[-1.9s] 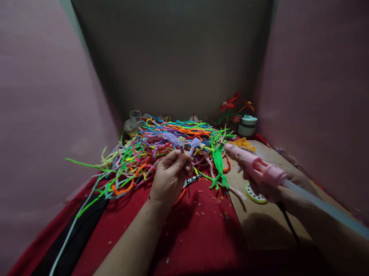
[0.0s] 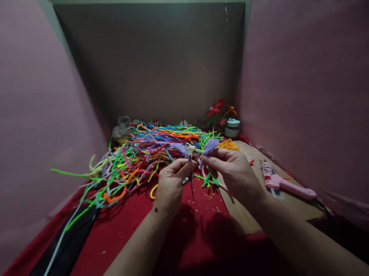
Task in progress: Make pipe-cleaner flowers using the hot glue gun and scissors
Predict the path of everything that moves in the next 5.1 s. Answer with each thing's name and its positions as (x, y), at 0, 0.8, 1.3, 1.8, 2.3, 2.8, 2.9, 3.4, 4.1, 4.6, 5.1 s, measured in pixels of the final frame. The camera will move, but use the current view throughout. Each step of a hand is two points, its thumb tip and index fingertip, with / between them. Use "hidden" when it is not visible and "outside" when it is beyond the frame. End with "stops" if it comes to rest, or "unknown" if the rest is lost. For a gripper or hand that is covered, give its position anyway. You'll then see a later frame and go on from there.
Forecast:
purple pipe-cleaner flower on a wire stem: (190, 156) (193, 157) (194, 160) (195, 162) (196, 164) (195, 164) (195, 164) (198, 166) (208, 169) (200, 162) (203, 163)
purple pipe-cleaner petal: (210, 146) (204, 151) (203, 153) (204, 155) (206, 158) (204, 156) (205, 156) (206, 158) (219, 164) (211, 157) (213, 156)
left hand: (195, 163)/(196, 170) (198, 167)/(198, 173) (199, 169)/(197, 174) (199, 174)/(196, 178) (198, 177)/(197, 175) (199, 175)/(199, 171) (200, 176)/(201, 171) (202, 176)/(204, 188) (209, 174)/(208, 188) (204, 171)/(205, 178) (206, 173)/(206, 178)
right hand: (201, 159)/(199, 160) (196, 163)/(197, 167) (196, 167)/(203, 171) (197, 170)/(200, 174) (196, 174)/(197, 174) (195, 171)/(199, 175) (196, 171)/(199, 175) (199, 171)/(202, 180) (218, 176)/(210, 172) (212, 162)/(210, 155) (208, 163)/(211, 161)

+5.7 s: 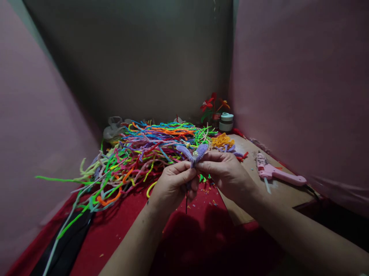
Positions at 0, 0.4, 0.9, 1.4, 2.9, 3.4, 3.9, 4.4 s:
pink hot glue gun: (269, 171) (269, 171) (269, 171) (269, 171) (267, 171) (266, 170) (269, 134) (214, 155)
purple pipe-cleaner flower on a wire stem: (193, 159) (191, 158) (169, 150) (174, 150) (180, 155) (175, 153) (160, 147) (159, 147)
purple pipe-cleaner petal: (201, 151) (198, 150) (174, 139) (179, 140) (187, 145) (179, 143) (164, 136) (163, 137)
purple pipe-cleaner petal: hidden hidden (234, 155) hidden (203, 148) (195, 145) (184, 138) (179, 140)
left hand: (196, 169)/(196, 176) (194, 167)/(195, 173) (180, 161)/(181, 162) (183, 161)/(183, 163) (188, 165)/(191, 167) (182, 160)/(185, 162) (168, 154)/(170, 157) (166, 152)/(166, 159)
right hand: (197, 167)/(195, 165) (201, 169)/(194, 168) (233, 135)/(229, 137) (232, 153)/(230, 153) (273, 173)/(264, 161) (276, 178)/(267, 168) (253, 152)/(244, 152) (210, 168)/(206, 171)

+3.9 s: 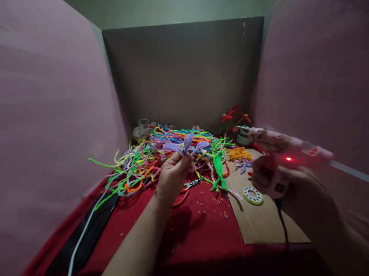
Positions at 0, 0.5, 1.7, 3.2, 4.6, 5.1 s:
pink hot glue gun: (288, 153) (233, 165) (233, 166) (234, 167) (239, 169) (287, 189)
right hand: (272, 168)/(262, 166) (225, 177)/(221, 179) (226, 178)/(225, 181) (226, 181)/(224, 181) (231, 180)/(226, 178) (291, 195)/(282, 186)

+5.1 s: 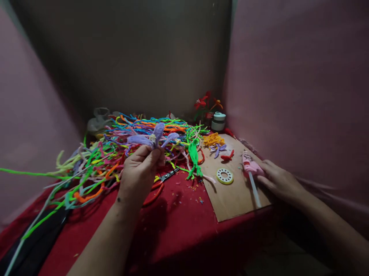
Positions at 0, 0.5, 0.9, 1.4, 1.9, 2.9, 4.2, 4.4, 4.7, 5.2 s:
purple pipe-cleaner flower on a wire stem: (154, 143) (155, 143) (164, 150) (166, 149) (173, 152) (176, 160) (180, 153) stops
purple pipe-cleaner petal: (159, 131) (161, 134) (171, 137) (170, 138) (174, 139) (175, 148) hidden hidden hidden hidden
purple pipe-cleaner petal: (171, 137) (179, 138) (190, 142) (187, 144) (184, 145) (189, 157) (191, 157) (193, 157) (194, 153) (196, 152)
left hand: (161, 151)/(160, 154) (163, 151)/(163, 154) (169, 158)/(172, 158) (174, 157)/(175, 161) (178, 161)/(178, 163) (180, 176)/(180, 167) (178, 164)/(174, 167) (178, 163)/(174, 167) (182, 165)/(176, 166) (178, 161)/(183, 172)
right hand: (254, 172)/(248, 164) (246, 163)/(239, 163) (177, 152)/(174, 151) (177, 155)/(173, 154) (176, 156)/(173, 156) (177, 173)/(179, 169) (175, 165)/(175, 159) (177, 161)/(172, 158) (177, 158)/(174, 155) (180, 162)/(179, 168)

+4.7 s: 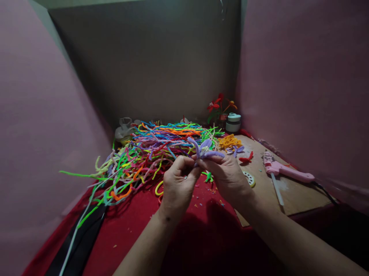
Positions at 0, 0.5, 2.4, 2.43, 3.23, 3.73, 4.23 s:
purple pipe-cleaner flower on a wire stem: (201, 154) (202, 155) (183, 144) (183, 144) (183, 144) (181, 144) (187, 147)
purple pipe-cleaner petal: (214, 155) (217, 154) (194, 137) (194, 137) (194, 138) (193, 137) hidden
purple pipe-cleaner petal: hidden hidden (236, 148) (236, 148) (226, 152) (241, 136) (233, 137)
bunch of orange pipe-cleaner pieces: (229, 142) (229, 142) (229, 142) (229, 142) (229, 142) (229, 142) (230, 157)
left hand: (204, 167)/(197, 168) (200, 163)/(204, 173) (185, 155)/(187, 162) (185, 154)/(186, 162) (185, 155)/(188, 162) (185, 153)/(183, 159) (192, 156)/(189, 159)
right hand: (198, 160)/(195, 158) (202, 164)/(201, 170) (240, 153)/(243, 148) (240, 153)/(243, 148) (232, 152)/(230, 151) (244, 134)/(244, 134) (240, 137)/(242, 137)

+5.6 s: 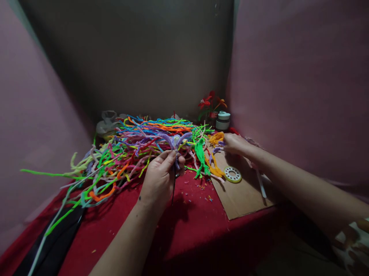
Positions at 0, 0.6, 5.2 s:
purple pipe-cleaner flower on a wire stem: (176, 143) (174, 142) (164, 142)
purple pipe-cleaner petal: (218, 147) (215, 136) (176, 140)
bunch of orange pipe-cleaner pieces: (215, 155) (215, 164) (206, 168)
left hand: (180, 152)/(175, 154) (178, 152)/(177, 154) (169, 151)/(169, 153)
right hand: (221, 148)/(220, 146) (213, 142)/(213, 140) unknown

